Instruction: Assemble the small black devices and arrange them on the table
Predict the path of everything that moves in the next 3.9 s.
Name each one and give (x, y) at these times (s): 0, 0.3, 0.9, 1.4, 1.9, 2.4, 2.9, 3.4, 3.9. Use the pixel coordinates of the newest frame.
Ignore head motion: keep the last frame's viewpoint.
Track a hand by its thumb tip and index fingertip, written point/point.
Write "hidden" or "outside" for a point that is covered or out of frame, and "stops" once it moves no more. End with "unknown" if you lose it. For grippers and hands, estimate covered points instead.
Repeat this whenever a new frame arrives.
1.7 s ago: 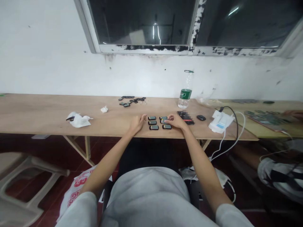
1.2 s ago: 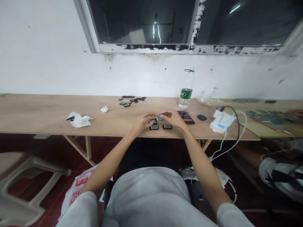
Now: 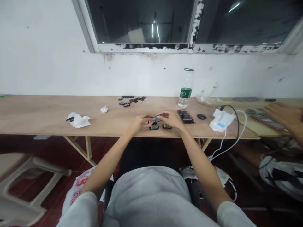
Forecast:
small black device with gray face: (158, 119) (158, 119) (165, 119) (164, 121) (164, 121) (164, 121) hidden hidden hidden
small black device with gray face: (167, 126) (167, 126) (167, 126) (167, 126) (166, 126) (166, 125) (161, 118) (159, 119) (159, 120)
left hand: (154, 122)/(155, 121) (154, 123)/(156, 120) (143, 118)/(143, 118) (143, 122)/(143, 122) (142, 120)/(141, 122) (144, 119)/(142, 121) (153, 121)/(153, 121) (154, 123)/(155, 122) (154, 123)/(155, 123)
right hand: (156, 117)/(156, 117) (157, 117)/(157, 117) (166, 117)/(168, 116) (166, 119)/(166, 119) (168, 129)/(168, 126) (167, 126)/(167, 122) (162, 119)/(162, 117) (160, 119)/(159, 118) (159, 120)/(159, 118)

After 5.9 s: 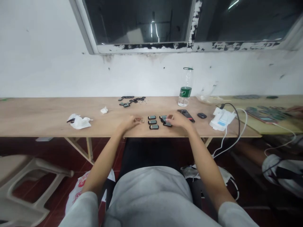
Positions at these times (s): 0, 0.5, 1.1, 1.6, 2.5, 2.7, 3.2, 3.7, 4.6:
small black device with gray face: (154, 127) (154, 126) (156, 126) (153, 120) (155, 120) (155, 121) (153, 120) (153, 127) (152, 127)
left hand: (143, 123)/(143, 120) (145, 122)/(147, 122) (145, 123)/(145, 118) (148, 122)/(148, 122) (151, 124)/(153, 123) (151, 125)/(153, 124) (149, 120)/(150, 119) (140, 120)/(138, 119) (142, 123)/(142, 120)
right hand: (166, 121)/(167, 123) (157, 129)/(157, 128) (157, 126)/(155, 124) (155, 121)/(154, 119) (154, 121)/(154, 119) (155, 121)/(155, 119) (153, 121)/(153, 119) (155, 126)/(154, 125) (158, 123)/(154, 123)

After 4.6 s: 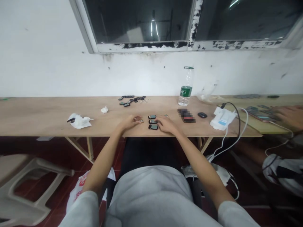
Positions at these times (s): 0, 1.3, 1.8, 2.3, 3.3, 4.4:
small black device with gray face: (153, 122) (159, 116) (156, 117) (156, 118) (155, 120) (154, 122)
left hand: (142, 122)/(142, 119) (155, 130)/(153, 126) (152, 121)/(153, 119) (151, 122)/(153, 120) (137, 119)/(137, 120) (138, 120)/(139, 120)
right hand: (158, 123)/(154, 122) (162, 116)/(159, 114) (157, 117)/(156, 115) (157, 117)/(155, 116) (155, 119)/(154, 121) (171, 117)/(166, 117)

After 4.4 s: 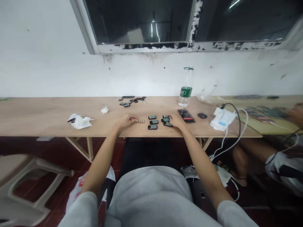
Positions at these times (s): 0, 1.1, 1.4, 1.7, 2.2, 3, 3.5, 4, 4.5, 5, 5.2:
small black device with gray face: (166, 117) (158, 118) (156, 119) (157, 119) (157, 120) (157, 119) (167, 113) (165, 117) stops
left hand: (138, 120)/(139, 120) (150, 121)/(151, 121) (152, 123)/(152, 122) (152, 123)/(153, 122) (151, 123)/(154, 122) (151, 123)/(154, 119) (135, 117)/(136, 114) (135, 122)/(136, 120) (137, 122)/(135, 120) (134, 122)/(134, 121) (133, 122)/(133, 122)
right hand: (171, 118)/(166, 117) (160, 118)/(158, 115) (158, 120)/(155, 117) (157, 120)/(154, 117) (157, 120)/(154, 117) (156, 119)/(155, 117) (170, 112)/(168, 112) (169, 117)/(165, 116) (164, 114)/(160, 113) (153, 120)/(155, 119) (153, 119)/(154, 116)

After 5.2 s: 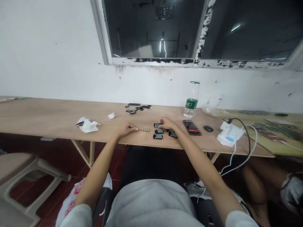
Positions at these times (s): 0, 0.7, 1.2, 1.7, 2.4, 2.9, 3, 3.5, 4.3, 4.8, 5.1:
silver button cell: hidden hidden hidden hidden (152, 123) (137, 128) (138, 128) (140, 129) stops
left hand: (139, 129)/(138, 130) (143, 126)/(142, 127) (155, 127)/(157, 126) (155, 130)/(158, 127) (151, 125)/(154, 122) (138, 129)/(137, 127) (138, 130)/(138, 127) (140, 130)/(139, 127) (141, 127)/(140, 128) (141, 131)/(141, 127) (141, 130)/(141, 129)
right hand: (159, 127)/(159, 125) (163, 123)/(165, 121) (159, 125)/(160, 123) (159, 125)/(160, 124) (160, 124)/(162, 122) (160, 123)/(159, 123) (160, 124)/(159, 124) (169, 123)/(168, 122) (173, 136)/(172, 136) (173, 138)/(173, 136) (174, 137)/(174, 134)

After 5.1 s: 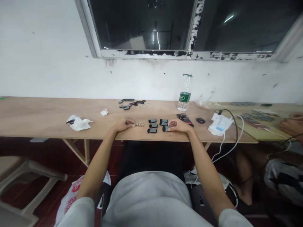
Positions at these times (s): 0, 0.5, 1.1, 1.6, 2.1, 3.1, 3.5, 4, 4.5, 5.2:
small black device with gray face: (167, 129) (161, 123) (155, 122) (155, 123) (154, 124) (165, 129) hidden hidden hidden hidden
small black device with gray face: (152, 131) (152, 131) (152, 131) (152, 131) (152, 131) (152, 131) (152, 130) (153, 132) (152, 129) (151, 122)
silver button cell: (136, 125) (136, 125) (136, 125) (136, 125) (136, 125) (136, 125) (136, 124) (141, 122) (145, 123) hidden
silver button cell: (134, 125) (136, 120) (149, 121) hidden hidden hidden hidden hidden hidden hidden
left hand: (135, 126)/(135, 124) (136, 121)/(136, 120) (151, 123)/(153, 122) (153, 123)/(154, 119) (153, 127)/(155, 120) (137, 126)/(137, 124) (137, 126)/(135, 124) (144, 124)/(142, 122) (146, 125)/(145, 123) (148, 122)/(149, 121)
right hand: (168, 131)/(168, 127) (159, 123)/(162, 121) (155, 121)/(158, 121) (155, 122)/(158, 121) (155, 124)/(158, 123) (165, 125)/(166, 127) (153, 132)/(152, 132) (155, 133)/(155, 130) (152, 132)/(152, 129) (151, 120)/(151, 120)

